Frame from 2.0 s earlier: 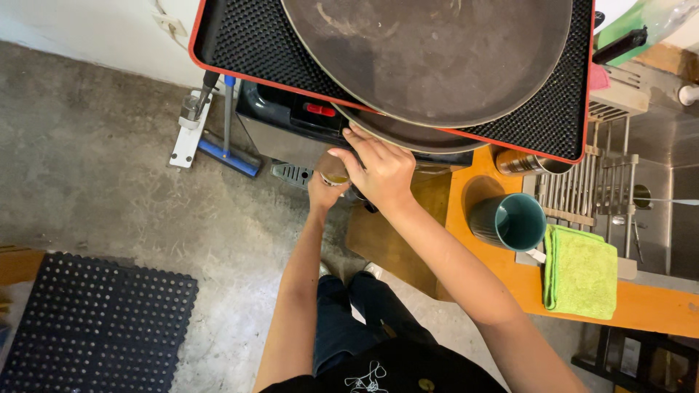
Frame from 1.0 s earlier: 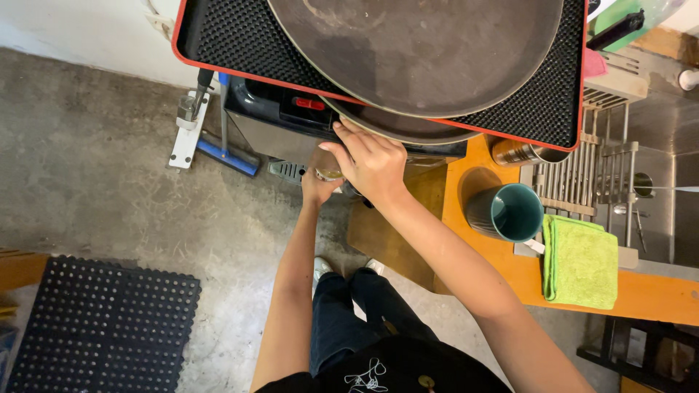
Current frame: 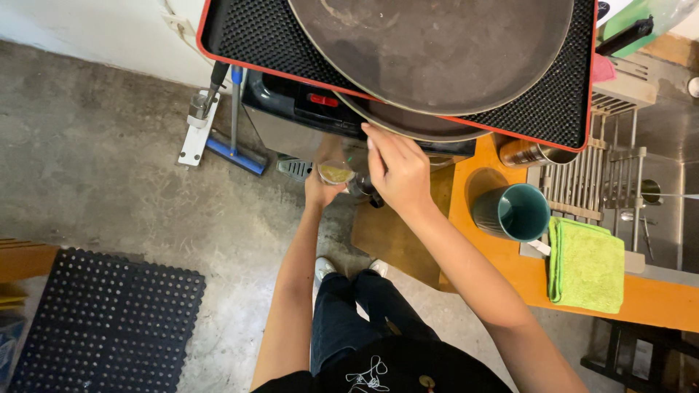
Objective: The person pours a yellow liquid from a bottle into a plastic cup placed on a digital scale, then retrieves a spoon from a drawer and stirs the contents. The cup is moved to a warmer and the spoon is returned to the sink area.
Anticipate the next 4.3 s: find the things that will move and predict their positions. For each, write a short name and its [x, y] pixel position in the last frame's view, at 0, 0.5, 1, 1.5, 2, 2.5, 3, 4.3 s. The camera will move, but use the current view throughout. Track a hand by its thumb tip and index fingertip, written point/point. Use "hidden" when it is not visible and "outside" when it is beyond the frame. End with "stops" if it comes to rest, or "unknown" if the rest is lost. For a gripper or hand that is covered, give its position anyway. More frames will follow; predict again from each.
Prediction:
clear plastic cup with yellow liquid: [335, 172] [338, 170] [336, 168] [342, 233] outside outside outside outside
left hand: [346, 184]/[324, 157] [349, 180]/[328, 154] [346, 178]/[327, 156] [349, 256]/[335, 208] outside outside outside outside
right hand: [372, 142]/[368, 126] [351, 144]/[359, 113] [359, 158]/[364, 132] [419, 271]/[419, 258] outside outside outside outside

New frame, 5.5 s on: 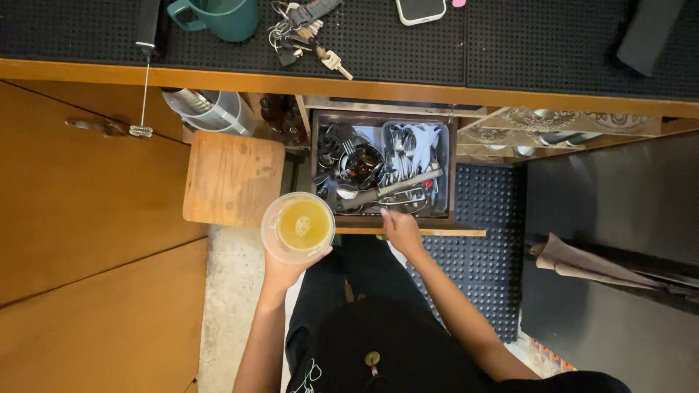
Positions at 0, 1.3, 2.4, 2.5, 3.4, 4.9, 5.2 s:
clear plastic cup with yellow liquid: [299, 227] [267, 228] [269, 226] [268, 224] [263, 225] [285, 214] [291, 215]
wooden cutlery drawer: [382, 175] [368, 167] stops
left hand: [328, 250]/[302, 208] [297, 241]/[264, 205] [299, 242]/[263, 200] [298, 241]/[261, 199] [291, 239]/[257, 199] [304, 231]/[274, 187] [311, 230]/[281, 188]
right hand: [382, 215]/[387, 227] [339, 170]/[344, 167] [325, 173]/[319, 152] [327, 175]/[323, 152] [355, 149]/[353, 137] [349, 141]/[348, 136] [342, 139]/[351, 131]

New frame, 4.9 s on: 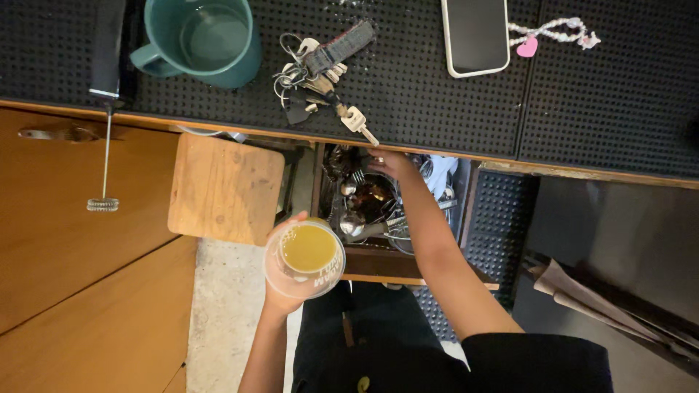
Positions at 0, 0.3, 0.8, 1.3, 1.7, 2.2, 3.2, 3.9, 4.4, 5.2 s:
clear plastic cup with yellow liquid: [306, 257] [312, 257] [316, 267] [317, 280] [322, 286] [323, 289] [322, 286] [314, 288] [334, 316] [376, 322]
long-handled metal spoon: hidden hidden hidden hidden hidden hidden hidden [420, 175] [433, 192] hidden
left hand: [328, 279]/[294, 222] [334, 276]/[301, 223] [338, 287]/[305, 232] [341, 298]/[310, 248] [346, 305]/[316, 253] [348, 306]/[316, 254] [347, 305]/[312, 253] [339, 305]/[308, 253] [347, 337]/[332, 277] [381, 356]/[378, 287]
right hand: [365, 147]/[363, 140] [358, 145]/[367, 135] [415, 162]/[416, 177] [391, 215]/[387, 191] [373, 211]/[378, 173] [347, 223]/[339, 206] [402, 195]/[408, 175] [417, 193]/[416, 178] [427, 196]/[428, 192] [373, 275]/[355, 252]

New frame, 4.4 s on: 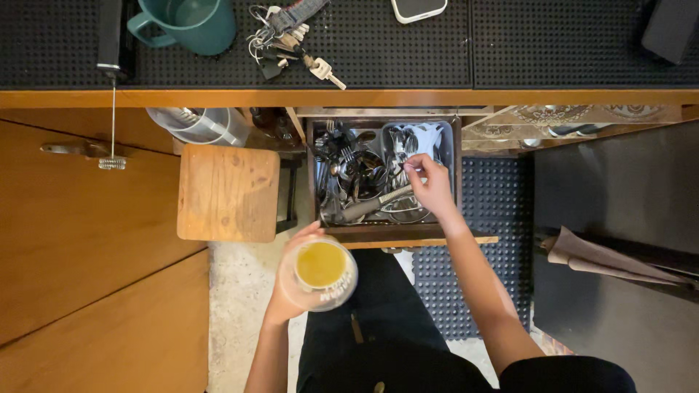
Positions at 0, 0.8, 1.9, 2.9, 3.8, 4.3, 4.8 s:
clear plastic cup with yellow liquid: [319, 272] [360, 277] [366, 272] [267, 213] [244, 129] [247, 172] [266, 195]
long-handled metal spoon: [411, 164] hidden [496, 297] [227, 271] [208, 46] [208, 87] [285, 194]
left hand: [333, 292]/[314, 236] [368, 308]/[359, 244] [376, 307]/[354, 245] [254, 278]/[240, 178] [310, 189]/[197, 103] [331, 226]/[204, 153] [343, 236]/[222, 186]
right hand: [406, 168]/[406, 165] [356, 236]/[337, 219] [565, 312]/[545, 300] [211, 236]/[207, 236] outside unknown

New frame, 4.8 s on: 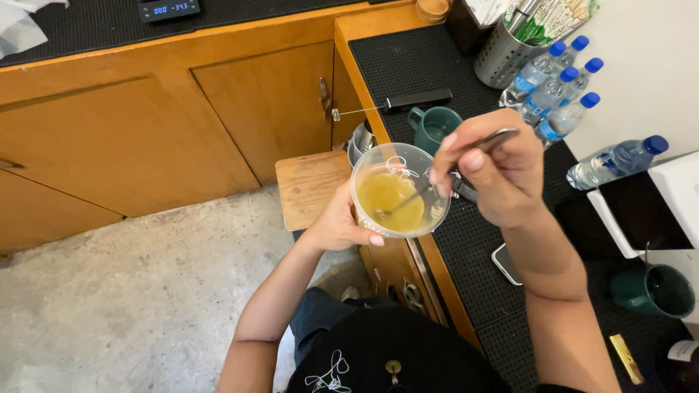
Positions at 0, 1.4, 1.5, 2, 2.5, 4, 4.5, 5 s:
clear plastic cup with yellow liquid: [399, 192] [403, 169] [400, 164] [400, 182] [402, 228] [400, 341] [215, 228] outside
long-handled metal spoon: [439, 180] [474, 112] [467, 104] [451, 149] [485, 209] [587, 247] [282, 141] [54, 64]
left hand: [385, 244]/[394, 169] [379, 201]/[406, 154] [374, 195]/[404, 146] [381, 234]/[402, 159] [396, 261]/[385, 189] [381, 345]/[398, 303] [237, 258]/[197, 206] outside
right hand: [474, 157]/[458, 143] [521, 47]/[499, 41] [506, 30]/[488, 28] [487, 95]/[483, 91] [550, 181]/[564, 178] [663, 110]/[638, 81] [315, 69]/[315, 70] [89, 42]/[90, 41]

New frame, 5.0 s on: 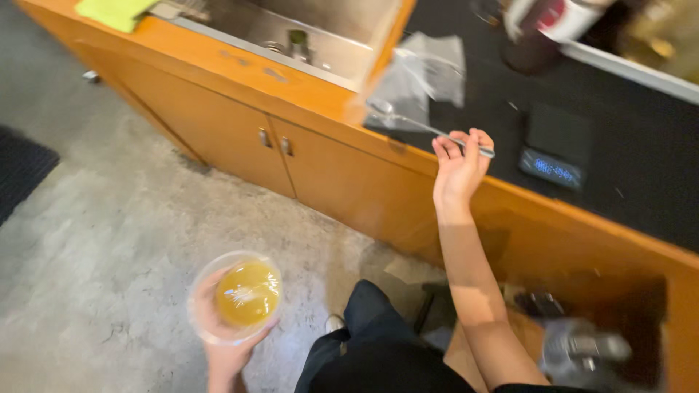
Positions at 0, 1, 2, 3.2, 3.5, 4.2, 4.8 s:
clear plastic cup with yellow liquid: [237, 296] [162, 272] [262, 279] outside outside outside hidden
long-handled metal spoon: [430, 130] [325, 105] hidden hidden hidden hidden hidden
left hand: [277, 320]/[225, 276] [159, 263]/[84, 260] [301, 286]/[224, 289] outside outside outside outside
right hand: [478, 136]/[475, 131] [332, 97]/[332, 100] [300, 298]/[234, 276] outside outside outside outside

